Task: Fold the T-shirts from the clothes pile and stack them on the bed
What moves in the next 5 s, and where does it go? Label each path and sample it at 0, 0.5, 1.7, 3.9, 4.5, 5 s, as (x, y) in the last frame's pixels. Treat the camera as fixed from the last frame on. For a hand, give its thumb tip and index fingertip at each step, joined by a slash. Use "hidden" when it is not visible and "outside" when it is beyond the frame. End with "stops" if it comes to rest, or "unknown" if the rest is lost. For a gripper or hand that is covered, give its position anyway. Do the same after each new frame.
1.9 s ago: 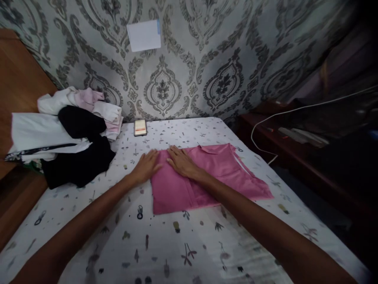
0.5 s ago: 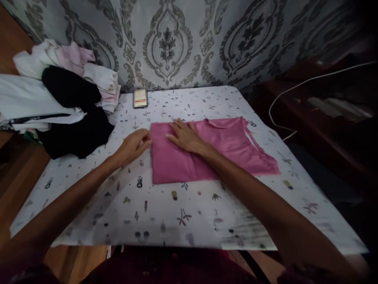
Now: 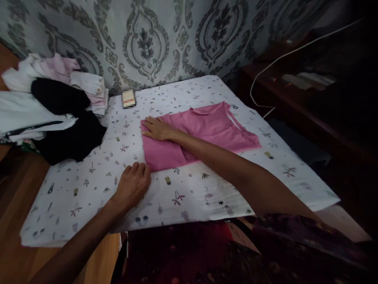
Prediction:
pink T-shirt: (195, 136) (196, 135) (197, 136) (225, 131) (222, 130) (220, 134)
left hand: (144, 173)/(146, 176) (149, 170)/(152, 175) (173, 129)/(171, 117) (232, 112)/(225, 103) (240, 113)/(230, 105) (241, 120)/(233, 112)
right hand: (142, 133)/(141, 123) (146, 121)/(143, 114) (167, 148)/(170, 132) unknown

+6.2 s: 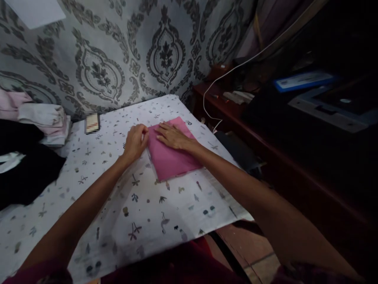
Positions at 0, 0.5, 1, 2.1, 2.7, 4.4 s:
pink T-shirt: (174, 150) (172, 149) (175, 151) (175, 151) (175, 151) (156, 111)
left hand: (148, 136)/(148, 137) (159, 179)/(155, 183) (151, 159)/(150, 162) (186, 121)/(184, 114) (212, 201)/(217, 184) (136, 109)/(133, 102)
right hand: (156, 137)/(154, 130) (146, 140)/(145, 132) (147, 147)/(144, 138) (148, 198)/(141, 173) (177, 126)/(173, 126) (173, 98)/(170, 95)

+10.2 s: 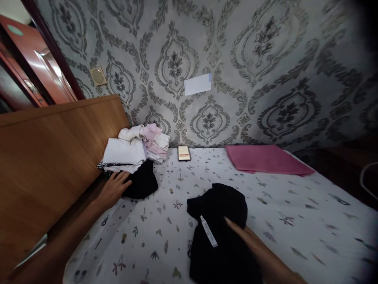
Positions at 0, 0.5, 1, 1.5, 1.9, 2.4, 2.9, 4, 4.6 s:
black T-shirt with white tag: (220, 233) (219, 228) (223, 241) (222, 238) (221, 235) (223, 246) (224, 251) (235, 262) (225, 257)
black garment: (139, 181) (135, 179) (127, 175) (132, 183) (132, 183) (124, 177) (122, 175) (140, 202) (140, 202)
left hand: (121, 185)/(130, 183) (145, 191)/(151, 189) (105, 153)/(105, 156) (156, 215)/(162, 202) (141, 201)/(146, 193) (140, 175)/(140, 161) (126, 169)/(132, 157) (214, 250)/(202, 242) (202, 229)/(210, 213)
right hand: (222, 216)/(214, 214) (224, 216)/(214, 211) (220, 216)/(212, 215) (220, 216)/(211, 216) (220, 218)/(212, 217) (220, 217)/(212, 215) (220, 217)/(212, 217) (251, 243)/(242, 239) (257, 240)/(248, 215)

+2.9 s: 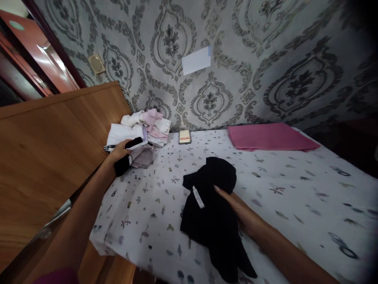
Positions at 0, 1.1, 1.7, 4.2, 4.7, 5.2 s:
black T-shirt with white tag: (211, 211) (219, 217) (211, 215) (195, 193) (228, 159) (216, 115)
black garment: (126, 156) (133, 165) stops
left hand: (129, 151)/(134, 140) (200, 208)/(192, 204) (193, 194)/(201, 183) (142, 175)/(141, 172) (141, 121)/(135, 121) unknown
right hand: (210, 185)/(204, 187) (235, 204)/(228, 201) (242, 202)/(236, 183) (277, 232)/(267, 229) outside outside

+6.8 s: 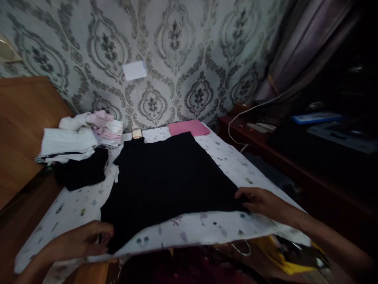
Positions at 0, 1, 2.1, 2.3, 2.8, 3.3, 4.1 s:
black T-shirt with white tag: hidden (169, 182) (164, 173) (164, 176) (171, 180) (171, 182) (173, 188)

